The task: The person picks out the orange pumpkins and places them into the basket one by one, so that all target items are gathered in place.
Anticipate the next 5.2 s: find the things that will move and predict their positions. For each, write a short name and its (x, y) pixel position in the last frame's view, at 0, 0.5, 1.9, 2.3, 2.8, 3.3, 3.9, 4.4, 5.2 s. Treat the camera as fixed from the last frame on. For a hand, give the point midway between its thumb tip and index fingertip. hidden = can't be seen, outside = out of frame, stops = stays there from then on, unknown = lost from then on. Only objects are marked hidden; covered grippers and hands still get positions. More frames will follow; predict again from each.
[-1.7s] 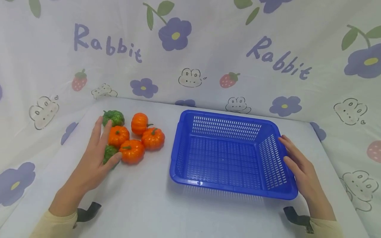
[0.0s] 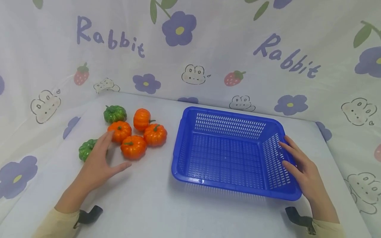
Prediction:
orange pumpkin: (134, 147) (134, 147) (135, 148) (135, 148) (135, 147) (136, 148) (136, 145) (139, 140) (144, 133)
left hand: (133, 144) (134, 147) (142, 146) (141, 145) (141, 145) (141, 146) (142, 143) (144, 138) (149, 132)

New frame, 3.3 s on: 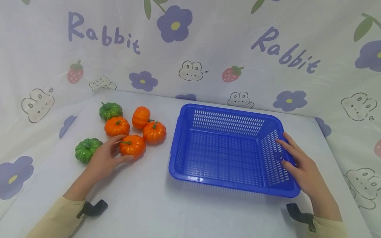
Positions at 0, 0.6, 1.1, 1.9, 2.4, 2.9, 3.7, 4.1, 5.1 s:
orange pumpkin: (133, 147) (133, 143) (135, 138) (141, 131) (153, 127) (164, 128) (180, 123) (192, 121) (208, 120)
left hand: (139, 144) (139, 141) (141, 136) (146, 131) (157, 125) (168, 126) (183, 122) (193, 120) (208, 118)

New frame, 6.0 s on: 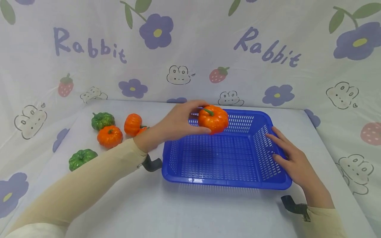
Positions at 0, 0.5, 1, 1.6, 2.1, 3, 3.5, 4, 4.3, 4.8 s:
orange pumpkin: (213, 120) (222, 119) (230, 119) (238, 119) (243, 123) (247, 132) (246, 136) (243, 140) stops
left hand: (213, 118) (221, 118) (228, 118) (235, 117) (240, 121) (244, 129) (243, 133) (241, 137) (242, 138) (243, 139)

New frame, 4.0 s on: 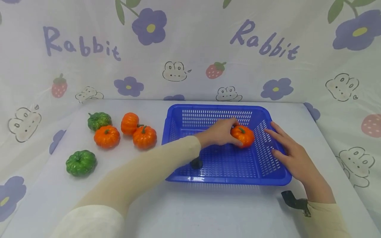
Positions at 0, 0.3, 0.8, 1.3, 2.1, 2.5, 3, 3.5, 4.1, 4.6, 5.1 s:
left hand: (240, 134) (241, 134) (242, 135) (236, 135) (194, 108) (159, 106) (129, 115) (107, 125) (105, 131) (110, 133) (112, 128)

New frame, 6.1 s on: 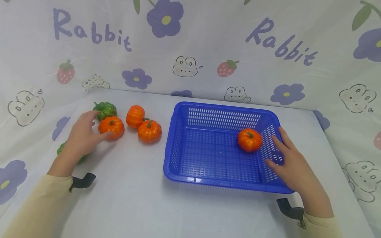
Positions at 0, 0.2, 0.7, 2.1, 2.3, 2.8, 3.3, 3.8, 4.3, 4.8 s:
orange pumpkin: (111, 128) (112, 128) (112, 127) (111, 127) (109, 125) (111, 121) (111, 119) (113, 117) (118, 114) (132, 111)
left hand: (118, 122) (121, 123) (120, 125) (118, 127) (117, 125) (119, 122) (118, 121) (121, 119) (125, 116) (136, 113)

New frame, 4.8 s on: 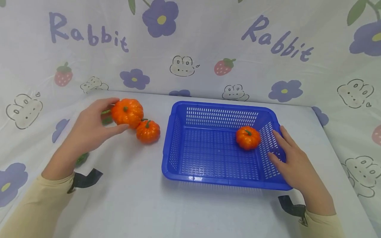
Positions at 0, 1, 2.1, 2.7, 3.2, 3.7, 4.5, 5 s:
orange pumpkin: (127, 113) (157, 117) (179, 120) (185, 120) (192, 119) (200, 122) (214, 130) (217, 135)
left hand: (134, 114) (160, 117) (180, 119) (186, 118) (194, 118) (202, 123) (214, 128) (217, 132)

